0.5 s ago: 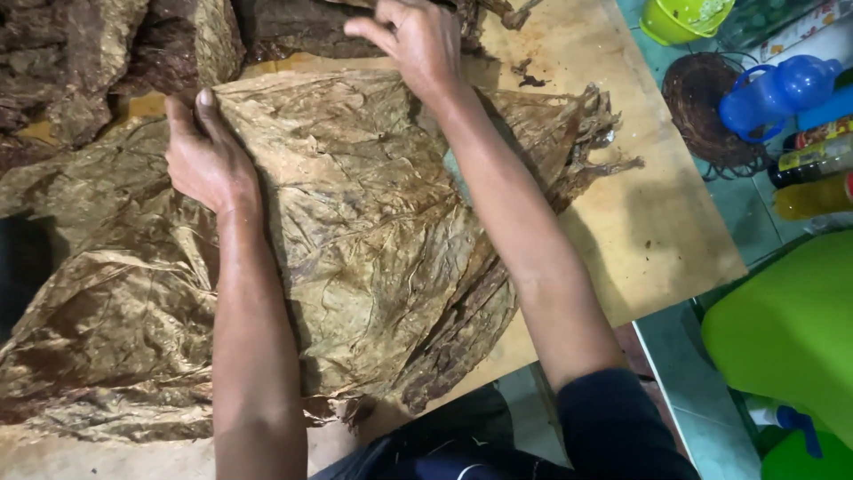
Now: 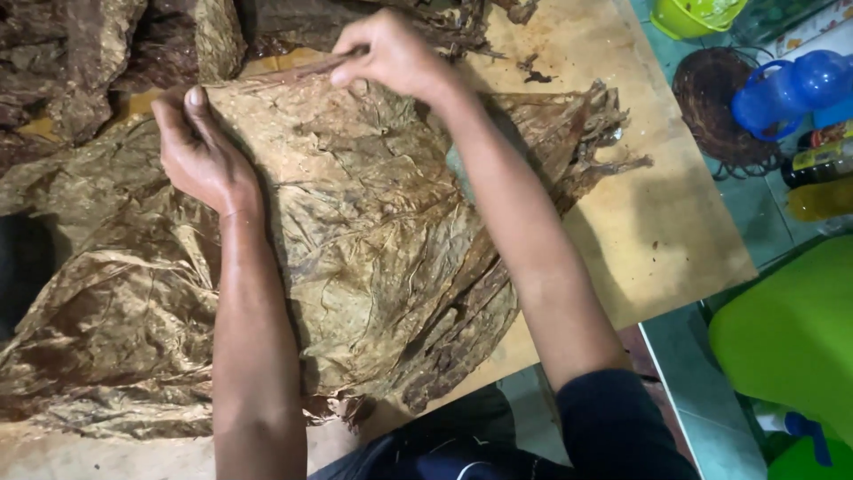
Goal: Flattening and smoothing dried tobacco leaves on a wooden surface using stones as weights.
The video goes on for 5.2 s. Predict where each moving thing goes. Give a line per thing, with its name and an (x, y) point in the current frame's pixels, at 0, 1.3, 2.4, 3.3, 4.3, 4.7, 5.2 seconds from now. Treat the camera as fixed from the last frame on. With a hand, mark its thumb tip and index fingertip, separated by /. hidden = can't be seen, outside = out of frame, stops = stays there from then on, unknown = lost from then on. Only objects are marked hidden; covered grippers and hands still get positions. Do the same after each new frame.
large golden-brown tobacco leaf: (344, 227) (305, 226) (331, 220) (260, 312) (327, 235) (332, 234) (336, 233)
dark blocky stone: hidden hidden hidden (284, 141) (393, 44) (349, 172) (303, 95)
left hand: (191, 88)/(203, 103) (429, 193)/(397, 140) (206, 80)/(210, 117) (374, 260)/(385, 287) (207, 93)/(222, 94) (212, 81)/(217, 90) (226, 96)/(226, 102)
right hand: (336, 80)/(341, 81) (354, 89)/(364, 74) (350, 44)/(347, 39) (303, 139)/(281, 114) (369, 74)/outside (360, 214)/(355, 152) (311, 138)/(307, 82)

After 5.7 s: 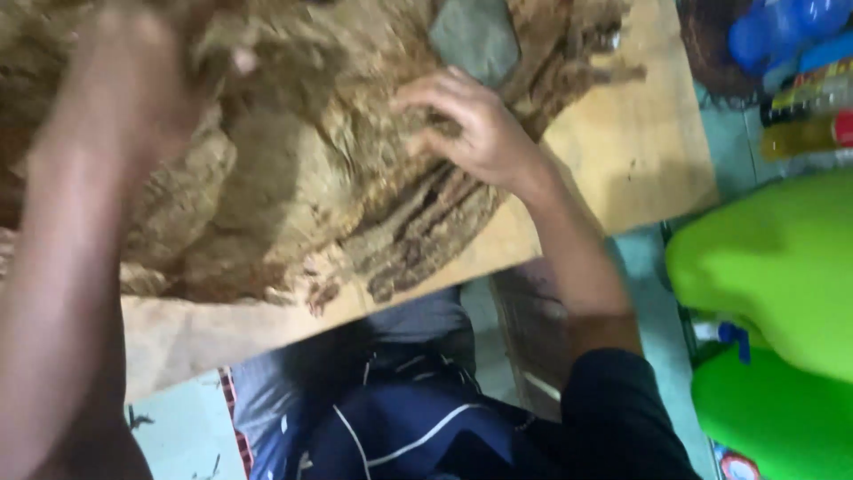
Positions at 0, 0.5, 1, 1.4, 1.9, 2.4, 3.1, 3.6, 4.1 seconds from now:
large golden-brown tobacco leaf: (273, 100) (324, 142) (313, 114) (339, 114) (319, 104) (308, 105) stops
left hand: (242, 70)/(218, 34) (319, 177)/(328, 177) (346, 279)/(358, 247) (428, 237)/(448, 215) (398, 252)/(438, 225) (375, 232)/(420, 213) (386, 229)/(425, 218) (396, 230)/(424, 217) (390, 222)/(413, 218)
right hand: (406, 149)/(393, 104) (447, 171)/(441, 175) (438, 236)/(443, 232) (455, 234)/(454, 231) (472, 81)/outside (482, 119)/(554, 25) (522, 168)/(550, 135) (434, 212)/(436, 200) (487, 231)/(471, 229)

